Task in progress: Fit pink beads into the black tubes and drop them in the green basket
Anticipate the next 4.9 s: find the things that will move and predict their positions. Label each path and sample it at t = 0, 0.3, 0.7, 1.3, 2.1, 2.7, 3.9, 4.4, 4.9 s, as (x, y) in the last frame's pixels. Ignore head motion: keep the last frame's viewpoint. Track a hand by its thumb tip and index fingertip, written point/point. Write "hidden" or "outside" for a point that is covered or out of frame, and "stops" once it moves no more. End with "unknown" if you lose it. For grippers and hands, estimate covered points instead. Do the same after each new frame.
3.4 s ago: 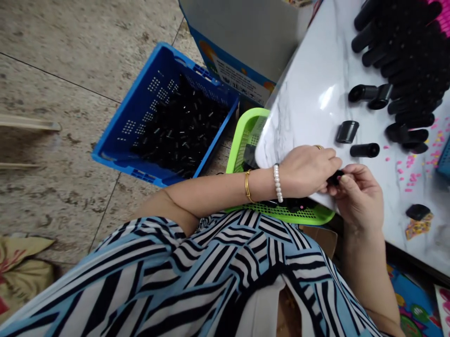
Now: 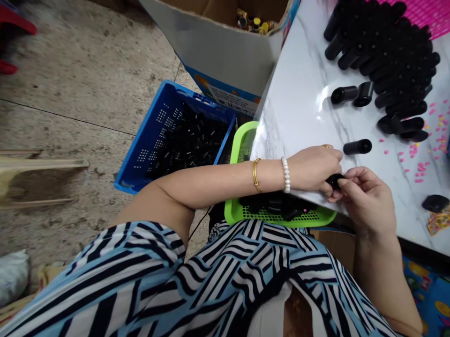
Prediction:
black plastic tube: (335, 181) (333, 180) (336, 178) (335, 176) (323, 178) (318, 182) (322, 153) (316, 165) (319, 171)
small pink bead: hidden hidden (340, 179) hidden hidden hidden (329, 163) hidden hidden
left hand: (333, 189)/(329, 180) (334, 189)/(330, 178) (333, 188)/(330, 177) (332, 187)/(332, 177) (327, 176)/(324, 173) (317, 180)/(317, 174) (327, 164)/(327, 150) (320, 177)/(321, 155) (320, 178)/(320, 165)
right hand: (337, 175)/(346, 174) (338, 174)/(347, 175) (343, 177)/(345, 172) (339, 177)/(343, 173) (315, 179)/(324, 172) (315, 182)/(318, 176) (353, 190)/(354, 181) (325, 164)/(323, 159) (311, 201)/(315, 192)

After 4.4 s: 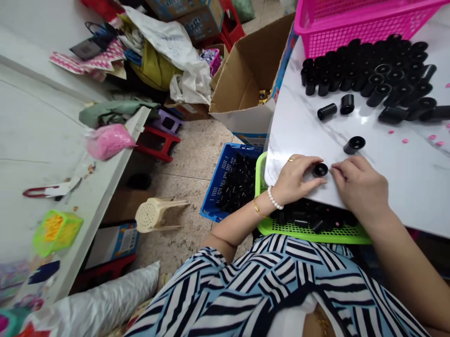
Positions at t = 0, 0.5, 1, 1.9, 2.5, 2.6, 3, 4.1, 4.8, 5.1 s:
black plastic tube: (319, 170) (323, 175) (321, 176) (324, 177) (321, 178) (319, 178) stops
left hand: (327, 181)/(323, 161) (327, 182)/(324, 170) (326, 179)/(328, 169) (326, 180)/(330, 170) (317, 184)/(323, 172) (311, 184)/(321, 172) (323, 176)/(318, 174) (323, 179)/(319, 175) (326, 171)/(317, 173) (327, 177)/(319, 173)
right hand: (333, 169)/(333, 166) (330, 207)/(330, 196) (327, 175)/(328, 172) (324, 173)/(333, 171) (320, 185)/(324, 168) (318, 185)/(322, 170) (314, 184)/(318, 174) (316, 183)/(317, 179) stops

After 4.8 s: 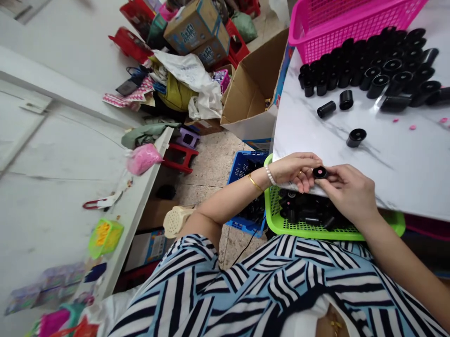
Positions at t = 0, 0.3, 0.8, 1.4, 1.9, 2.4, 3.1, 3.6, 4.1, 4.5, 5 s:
black plastic tube: (319, 173) (321, 174) (319, 186) (324, 208) hidden hidden hidden hidden hidden hidden hidden
black plastic tube: (356, 138) (356, 138) (356, 138) (356, 138) (356, 138) (362, 150) (366, 155) (365, 157) (370, 158) (367, 158) (365, 157)
small pink bead: (320, 172) (320, 177) (320, 185) (324, 207) hidden hidden hidden hidden hidden hidden hidden
left hand: (327, 164)/(321, 168) (329, 170)/(323, 168) (335, 196)/(322, 183) (327, 221)/(328, 203) (349, 156)/(345, 135) (363, 162)/(366, 144) (367, 163)/(370, 150) (367, 163)/(371, 155) (369, 165)/(371, 156) (368, 164)/(369, 158) (366, 163)/(369, 158)
right hand: (319, 178)/(322, 173) (320, 178)/(323, 174) (322, 193)/(324, 188) (434, 151)/(449, 139) outside outside (376, 156)/(374, 154) (373, 156)/(373, 154) (373, 152)/(380, 153) (367, 151)/(378, 150) (367, 149)/(375, 148)

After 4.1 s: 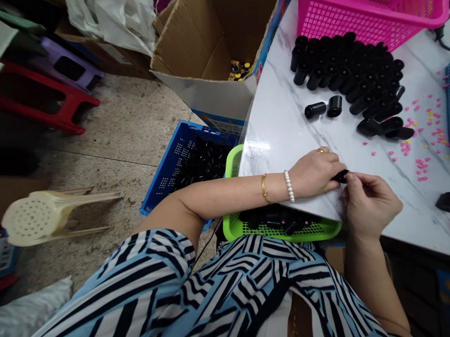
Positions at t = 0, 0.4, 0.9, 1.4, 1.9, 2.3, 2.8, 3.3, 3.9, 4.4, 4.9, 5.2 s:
black plastic tube: (341, 176) (338, 175) (337, 174) (339, 173) (335, 173) (334, 173) (337, 177) (311, 230) hidden hidden hidden hidden
black tube with yellow bead: (444, 201) (444, 201) (444, 201) (444, 201) (444, 201) (444, 201) (444, 201) (439, 197) (346, 175) (339, 164) (337, 162) (337, 168)
left hand: (339, 182)/(340, 172) (338, 182)/(338, 174) (338, 180)/(338, 174) (339, 181)/(337, 175) (337, 174)/(338, 160) (348, 168)/(336, 178) (341, 171)/(338, 177) (319, 254)/(317, 231) (364, 171)/(354, 167) (336, 174)/(355, 160) (340, 178)/(348, 165) (338, 180)/(350, 162)
right hand: (348, 173)/(351, 174) (343, 170)/(350, 171) (343, 169)/(348, 169) (345, 173)/(349, 168) (332, 181)/(341, 163) (327, 178)/(333, 166) (327, 177)/(329, 168) (431, 197)/outside (354, 184)/(360, 174) (391, 177)/(395, 168) (370, 165)/(368, 159) (390, 177)/(381, 176)

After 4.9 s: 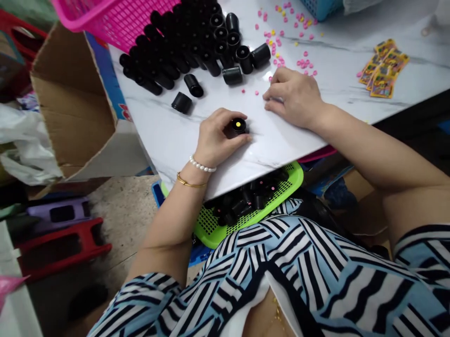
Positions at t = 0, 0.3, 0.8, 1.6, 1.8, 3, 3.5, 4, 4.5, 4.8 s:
black tube with yellow bead: (236, 126) (240, 129) (246, 128) (260, 177) (250, 171) hidden (252, 205) stops
black plastic tube: (182, 103) (182, 103) (182, 103) (182, 103) (182, 103) (182, 103) (181, 101) (239, 143) stops
left hand: (249, 136)/(246, 120) (250, 140)/(245, 117) (253, 138)/(251, 123) (265, 186)/(273, 163) (265, 189)/(262, 167) (256, 205)/(257, 202) (200, 116)/(183, 105) (243, 151)/(234, 144) (247, 151)/(242, 143) (246, 150)/(241, 145)
right hand: (266, 102)/(266, 98) (283, 100)/(281, 104) (262, 97)/(264, 97) (268, 101)/(270, 94) (271, 112)/(270, 103) (268, 148)/(269, 143) (246, 120)/(251, 114) (243, 143)/(246, 135) (233, 145)/(238, 140) (230, 143)/(238, 137)

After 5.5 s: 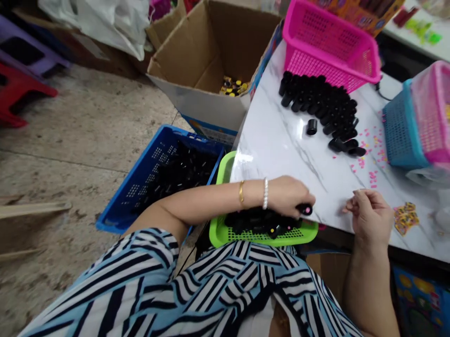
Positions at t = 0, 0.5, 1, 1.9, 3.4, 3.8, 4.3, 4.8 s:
black plastic tube: (311, 126) (311, 126) (325, 166) (318, 184) (322, 183) (318, 185) (315, 191) hidden
left hand: (298, 214)/(306, 208) (314, 155)/(317, 142) (322, 170)/(323, 164) (316, 190)/(321, 180) (332, 182)/(323, 189) (337, 188)/(319, 191) (329, 194)/(316, 197) (317, 228)/(317, 210)
right hand: (355, 190)/(357, 194) (370, 185)/(370, 184) (348, 185)/(345, 182) (306, 217)/(305, 217) (325, 182)/(327, 183) (320, 187)/(324, 182) (325, 190)/(325, 188) (338, 189)/(337, 182)

